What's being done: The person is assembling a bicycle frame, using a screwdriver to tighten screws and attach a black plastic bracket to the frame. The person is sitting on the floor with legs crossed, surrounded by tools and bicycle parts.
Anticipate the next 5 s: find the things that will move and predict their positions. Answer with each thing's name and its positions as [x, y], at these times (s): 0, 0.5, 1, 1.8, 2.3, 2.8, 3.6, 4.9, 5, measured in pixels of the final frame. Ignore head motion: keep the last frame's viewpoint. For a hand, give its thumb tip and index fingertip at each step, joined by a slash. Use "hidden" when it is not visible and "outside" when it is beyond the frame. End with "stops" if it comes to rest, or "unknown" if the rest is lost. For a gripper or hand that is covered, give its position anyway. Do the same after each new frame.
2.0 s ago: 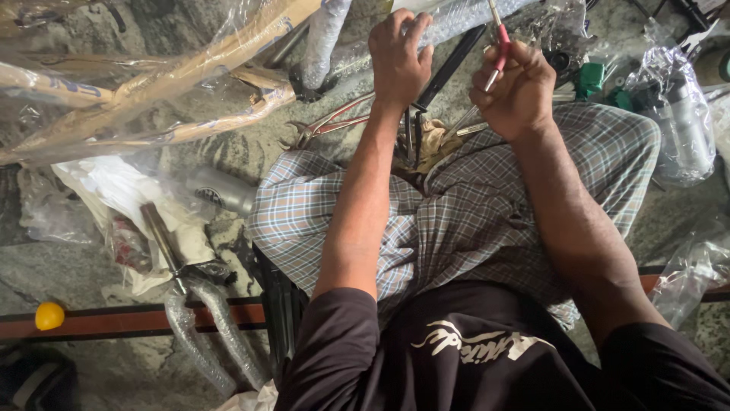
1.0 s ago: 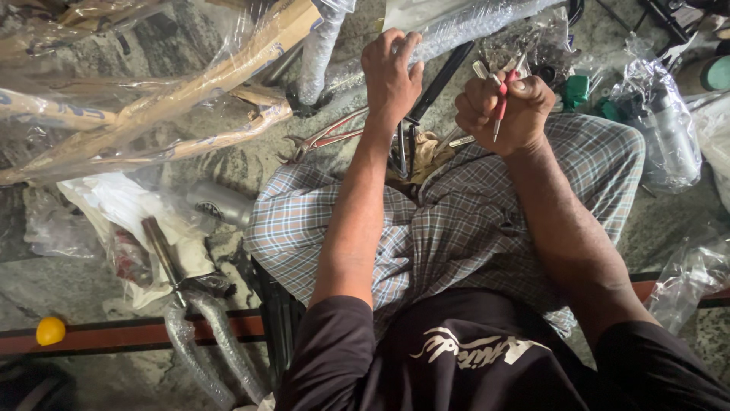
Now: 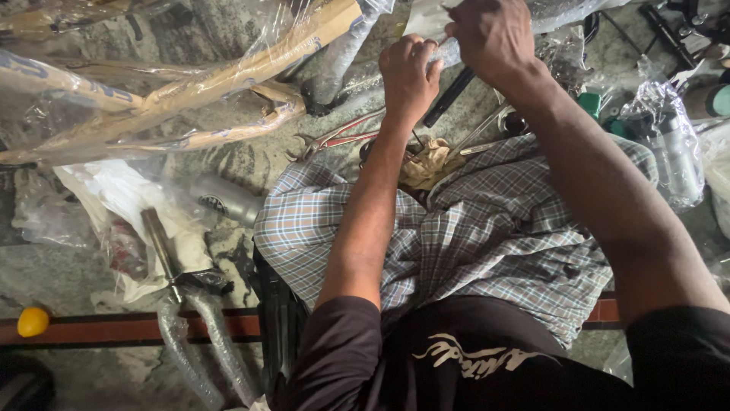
red Y-shaped three-way wrench: [445, 38] [431, 13] hidden hidden hidden [491, 72] [459, 123] stops
black plastic bottle cage bracket: [415, 146] [415, 146] [415, 146] [415, 146] [415, 146] [415, 146] [415, 146] [486, 80] [464, 72]
left hand: [441, 62]/[433, 44] [442, 63]/[432, 41] [438, 67]/[424, 44] [441, 66]/[426, 39] [441, 67]/[427, 44] [436, 64]/[432, 45] [439, 68]/[437, 47] [421, 64]/[409, 55] [431, 79]/[423, 63]
right hand: [451, 29]/[461, 25] [439, 23]/[446, 17] [440, 33]/[442, 32] [442, 52]/[445, 38] [446, 47]/[444, 39] [468, 86]/[484, 90] [483, 83]/[480, 68] [510, 86]/[515, 88] [497, 89]/[504, 93]

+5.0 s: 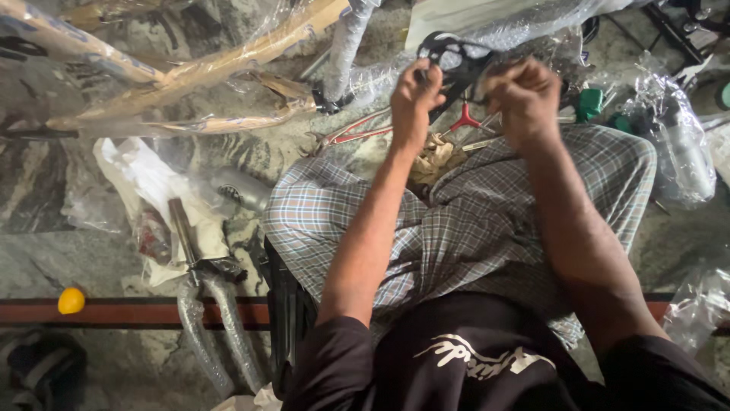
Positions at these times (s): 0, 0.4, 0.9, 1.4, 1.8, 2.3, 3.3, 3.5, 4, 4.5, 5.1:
black plastic bottle cage bracket: [454, 62] [433, 93] [444, 109] [447, 107] [455, 110] [449, 107] [516, 43] [483, 49] [418, 29] [419, 31] [412, 30]
left hand: [433, 75]/[426, 61] [416, 107]/[418, 71] [428, 105]/[439, 82] [436, 105]/[441, 82] [442, 109]/[452, 87] [438, 99]/[432, 71] [429, 62]/[431, 46] [432, 63]/[431, 46] [434, 60]/[430, 48] [434, 60]/[425, 48] [413, 29]/[387, 20]
right hand: [492, 81]/[498, 84] [505, 83]/[503, 85] [466, 99]/[467, 89] [463, 103]/[460, 92] [470, 94]/[474, 82] [467, 105]/[470, 98] [515, 75]/[520, 64] [492, 76]/[492, 66] [454, 32]/[450, 41] [448, 35]/[451, 44] [444, 37]/[450, 32]

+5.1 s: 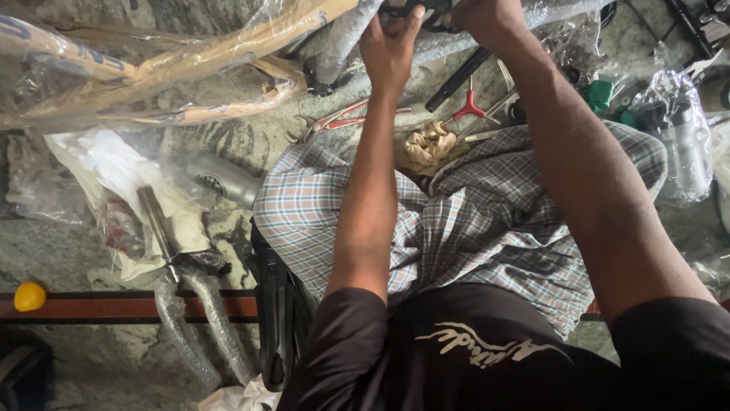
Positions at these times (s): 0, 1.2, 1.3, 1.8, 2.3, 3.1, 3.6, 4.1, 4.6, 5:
left hand: [422, 11]/outside [429, 12]/[405, 15] [426, 11]/[404, 18] [430, 10]/[407, 13] [432, 11]/[409, 11] [432, 13]/[406, 12] [432, 17]/[404, 10] [432, 16]/[404, 13] [434, 15]/[406, 15] [432, 13]/[411, 15]
right hand: [450, 20]/[458, 15] [464, 38]/[460, 34] [463, 25]/[463, 26] [465, 22]/[460, 17] [462, 22]/[455, 15] [463, 17]/[459, 1] [461, 19]/[460, 14] [463, 23]/[464, 26] [466, 20]/[461, 13] [465, 26]/[462, 19]

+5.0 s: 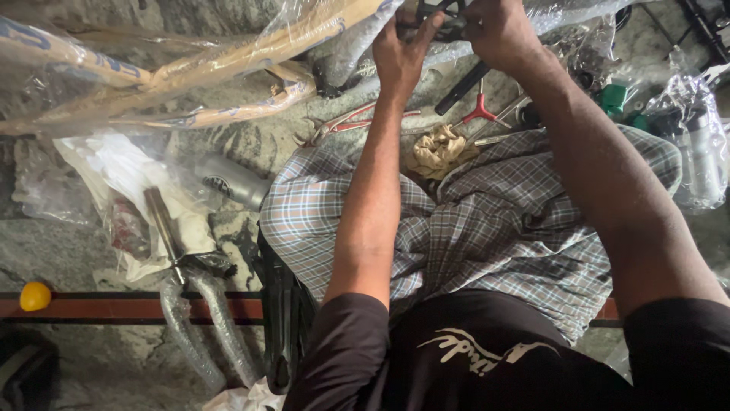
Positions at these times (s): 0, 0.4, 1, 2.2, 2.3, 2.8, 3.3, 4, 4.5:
left hand: [439, 19]/[417, 21] [439, 21]/[417, 23] [436, 22]/[416, 26] [424, 17]/[410, 9] [426, 19]/[410, 10] [427, 18]/[412, 8] [432, 22]/[415, 9] [430, 25]/[426, 6] [429, 17]/[413, 7]
right hand: [471, 32]/[468, 25] [471, 34]/[471, 37] [471, 34]/outside [467, 19]/[462, 17] [461, 33]/[459, 27] [465, 16]/[468, 10] [468, 33]/[463, 28] [466, 25]/[461, 24] [458, 29]/[459, 21]

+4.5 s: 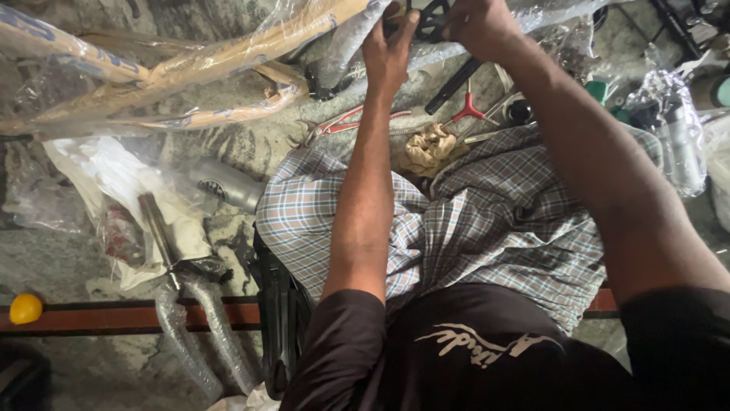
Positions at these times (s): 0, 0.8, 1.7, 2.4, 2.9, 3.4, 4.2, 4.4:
left hand: [415, 18]/[399, 9] [414, 18]/[396, 10] [415, 17]/[399, 6] [416, 18]/[400, 9] [421, 19]/[399, 10] [424, 26]/[414, 9] [414, 35]/[414, 17] [414, 35]/[415, 17]
right hand: [444, 29]/[444, 22] [452, 31]/[441, 20] [450, 26]/[454, 25] [458, 30]/[453, 24] [452, 44]/[452, 40] [434, 21]/[431, 12] [459, 35]/[454, 31] [448, 30]/[445, 23]

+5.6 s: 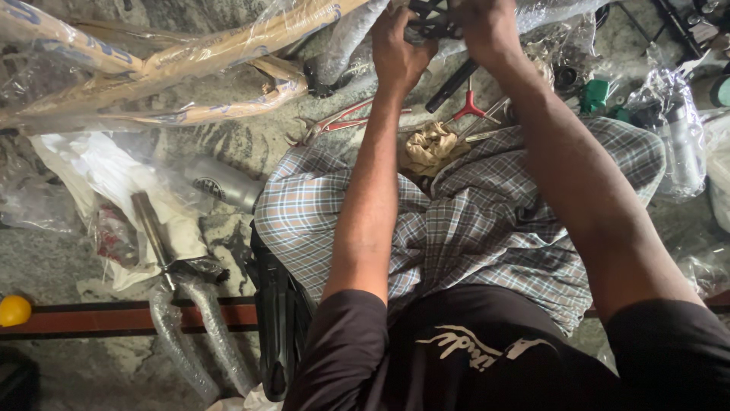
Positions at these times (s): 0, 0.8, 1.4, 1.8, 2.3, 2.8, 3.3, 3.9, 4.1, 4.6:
red Y-shaped three-way wrench: [469, 107] [467, 104] [462, 108] [485, 94] [499, 91] [500, 78] [490, 26] [475, 15] [475, 17] hidden
right hand: [460, 11]/[456, 13] [472, 88]/[474, 90] [465, 96]/[463, 79] [482, 96]/[479, 87] [493, 106]/[490, 89] [493, 96]/[486, 89] [489, 20]/[497, 11] [479, 16]/[482, 5] [478, 16]/[482, 10] [467, 13]/[464, 5]

